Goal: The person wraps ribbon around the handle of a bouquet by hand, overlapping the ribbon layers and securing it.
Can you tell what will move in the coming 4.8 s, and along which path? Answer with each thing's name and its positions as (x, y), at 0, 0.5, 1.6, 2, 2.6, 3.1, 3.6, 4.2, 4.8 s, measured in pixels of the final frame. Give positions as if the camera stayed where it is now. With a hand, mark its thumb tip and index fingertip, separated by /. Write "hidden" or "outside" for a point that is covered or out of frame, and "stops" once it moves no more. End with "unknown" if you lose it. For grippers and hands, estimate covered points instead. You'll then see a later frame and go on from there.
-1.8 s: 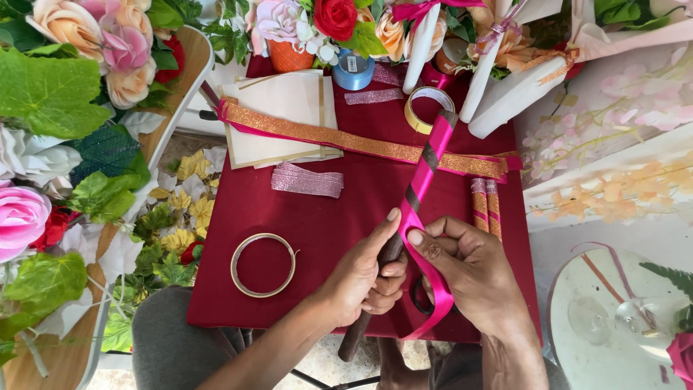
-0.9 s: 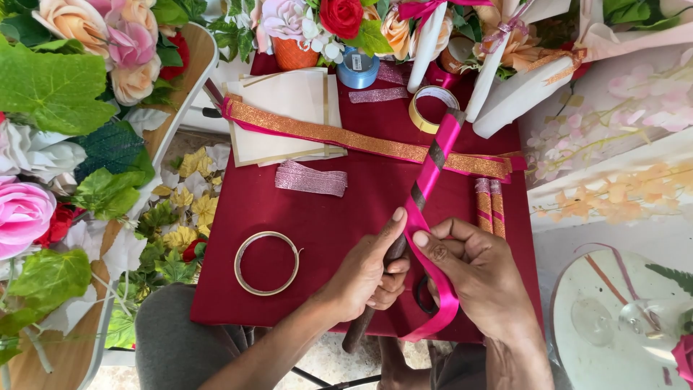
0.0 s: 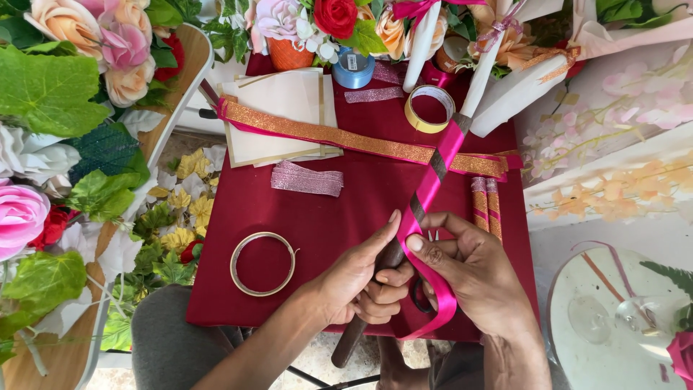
dark brown stick: (400, 241) (420, 227) (403, 222) (406, 225) (407, 235) (418, 220) (407, 212) (412, 217) (419, 221)
bright pink satin ribbon: (409, 230) (426, 222) (411, 221) (411, 224) (410, 232) (420, 221) (411, 217) (413, 220) (416, 226)
left hand: (397, 212)/(379, 276) (413, 223)/(399, 280) (395, 210)/(382, 269) (398, 213)/(381, 275) (399, 221)/(377, 283) (407, 221)/(392, 275) (393, 210)/(381, 266) (398, 210)/(384, 271) (403, 217)/(390, 282)
right hand: (413, 246)/(408, 234) (424, 236)/(419, 233) (415, 240)/(412, 253) (414, 242)/(411, 252) (413, 252)/(401, 239) (416, 238)/(412, 234) (413, 239)/(411, 245) (415, 238)/(417, 250) (417, 245)/(409, 239)

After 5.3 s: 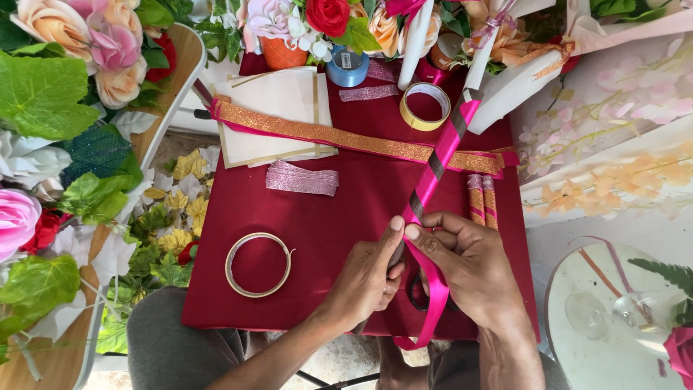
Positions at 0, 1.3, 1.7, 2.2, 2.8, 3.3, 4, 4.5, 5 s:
dark brown stick: (415, 211) (406, 210) (409, 215) (419, 200) (400, 193) (405, 194) (405, 193) (410, 199) (420, 195)
bright pink satin ribbon: (413, 218) (403, 221) (402, 228) (413, 215) (399, 212) (401, 212) (399, 213) (402, 221) (413, 214)
left hand: (397, 218)/(385, 275) (387, 209)/(377, 271) (389, 215)/(374, 277) (398, 219)/(389, 277) (383, 205)/(373, 262) (385, 203)/(376, 266) (385, 203)/(375, 264) (385, 211)/(370, 272) (398, 213)/(392, 281)
right hand: (410, 235)/(406, 233) (406, 238)/(406, 249) (407, 247)/(395, 238) (411, 234)/(408, 231) (407, 237)/(403, 244) (407, 235)/(406, 248) (406, 236)/(406, 249) (404, 242)/(404, 251) (411, 240)/(403, 230)

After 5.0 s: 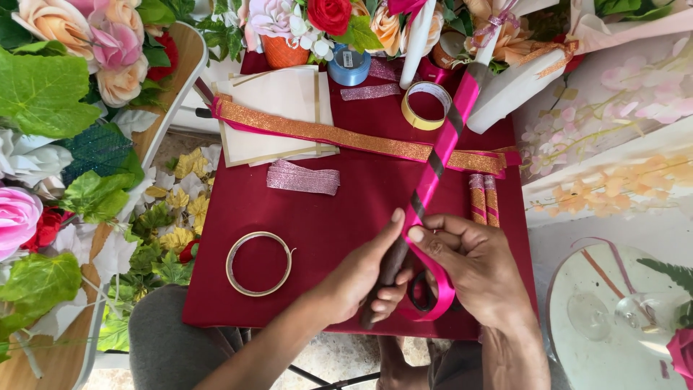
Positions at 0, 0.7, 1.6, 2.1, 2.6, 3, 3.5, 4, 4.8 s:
dark brown stick: (422, 195) (421, 180) (425, 179) (426, 186) (434, 180) (429, 176) (421, 164) (430, 172) (437, 168)
bright pink satin ribbon: (415, 214) (417, 186) (423, 184) (425, 189) (432, 184) (426, 181) (417, 174) (424, 184) (430, 183)
left hand: (400, 213)/(393, 282) (393, 211)/(381, 270) (378, 202)/(379, 271) (392, 212)/(373, 277) (403, 218)/(389, 276) (395, 213)/(376, 266) (387, 203)/(373, 263) (389, 211)/(368, 274) (398, 217)/(376, 268)
right hand: (414, 240)/(405, 230) (412, 236)/(406, 228) (412, 236)/(414, 247) (411, 243)/(402, 226) (411, 233)/(407, 228) (409, 237)/(405, 228) (406, 236)/(405, 248) (405, 243)/(401, 245) (408, 236)/(405, 230)

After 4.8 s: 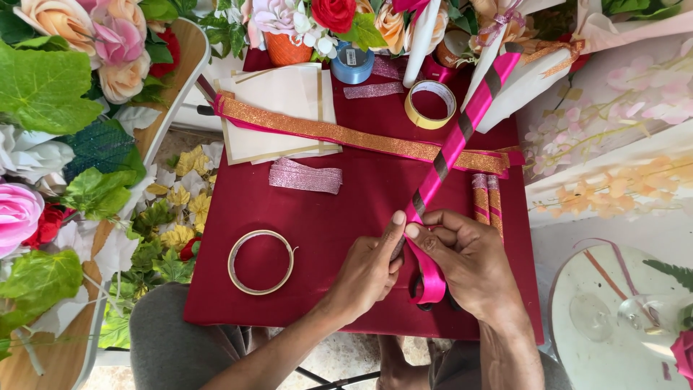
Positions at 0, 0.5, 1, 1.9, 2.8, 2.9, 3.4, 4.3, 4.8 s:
dark brown stick: (441, 166) (419, 153) (432, 153) (444, 157) (424, 143) (425, 143) (437, 147) (446, 148) (435, 145)
bright pink satin ribbon: (433, 181) (413, 168) (423, 173) (435, 174) (425, 141) (427, 141) (437, 147) (446, 148) (435, 145)
left hand: (401, 215)/(379, 267) (385, 200)/(374, 255) (390, 201)/(375, 263) (399, 210)/(391, 269) (384, 202)/(373, 258) (385, 201)/(373, 258) (391, 205)/(374, 263) (398, 214)/(378, 266) (389, 211)/(373, 260)
right hand: (411, 234)/(408, 228) (405, 236)/(402, 236) (408, 237)/(405, 245) (409, 234)/(403, 230) (403, 236)/(399, 237) (405, 235)/(399, 237) (406, 238)/(407, 245) (406, 234)/(402, 228) (401, 234)/(399, 231)

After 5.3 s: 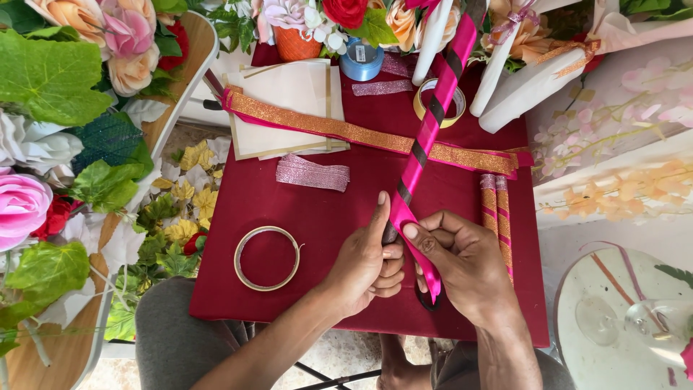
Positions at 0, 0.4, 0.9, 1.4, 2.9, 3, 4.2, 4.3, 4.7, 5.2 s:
dark brown stick: (428, 132) (443, 136) (452, 144) (443, 139) (419, 150) (412, 150) (316, 148) (315, 150) (312, 160) (315, 166)
bright pink satin ribbon: (428, 132) (443, 136) (451, 146) (441, 144) (418, 166) (410, 169) (309, 143) (313, 148) (312, 160) (315, 166)
left hand: (387, 195)/(377, 254) (386, 193)/(379, 259) (399, 202)/(381, 267) (397, 209)/(386, 262) (411, 249)/(409, 243) (406, 255)/(405, 247) (399, 213)/(399, 206) (402, 214)/(402, 191) (405, 221)/(406, 192) (406, 225)/(411, 200)
right hand: (409, 234)/(404, 240) (411, 238)/(410, 247) (413, 245)/(401, 235) (408, 235)/(404, 231) (410, 263)/(403, 263) (406, 266)/(403, 269) (440, 208)/(434, 202) (442, 206)/(436, 206) (432, 200)/(425, 202) (439, 208)/(432, 219)

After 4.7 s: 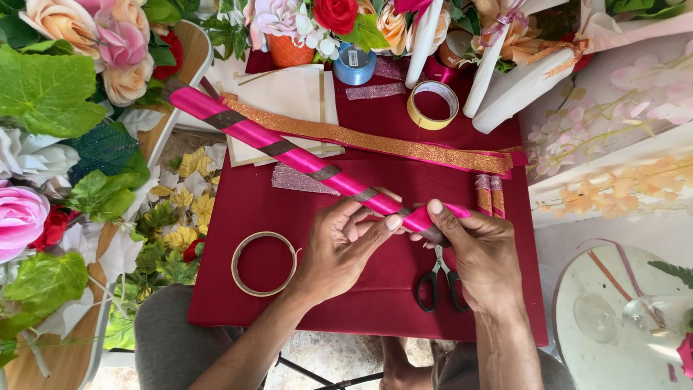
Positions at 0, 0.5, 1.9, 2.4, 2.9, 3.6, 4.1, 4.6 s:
dark brown stick: (305, 164) (309, 169) (309, 196) (304, 194) (302, 194) (308, 199) (297, 199) (294, 203)
bright pink satin ribbon: (305, 164) (309, 169) (304, 195) (301, 193) (300, 193) (306, 198) (299, 200) (299, 203)
left hand: (399, 222)/(400, 194) (400, 226)/(405, 201) (392, 205)/(391, 208) (386, 211)/(383, 211) (387, 213)/(384, 210) (397, 208)/(397, 212) (393, 210)/(391, 208) (392, 213)/(393, 206)
right hand: (426, 200)/(419, 203) (433, 209)/(426, 220) (414, 213)/(416, 215) (423, 207)/(417, 222) (420, 212)/(415, 222) (423, 210)/(420, 219) stops

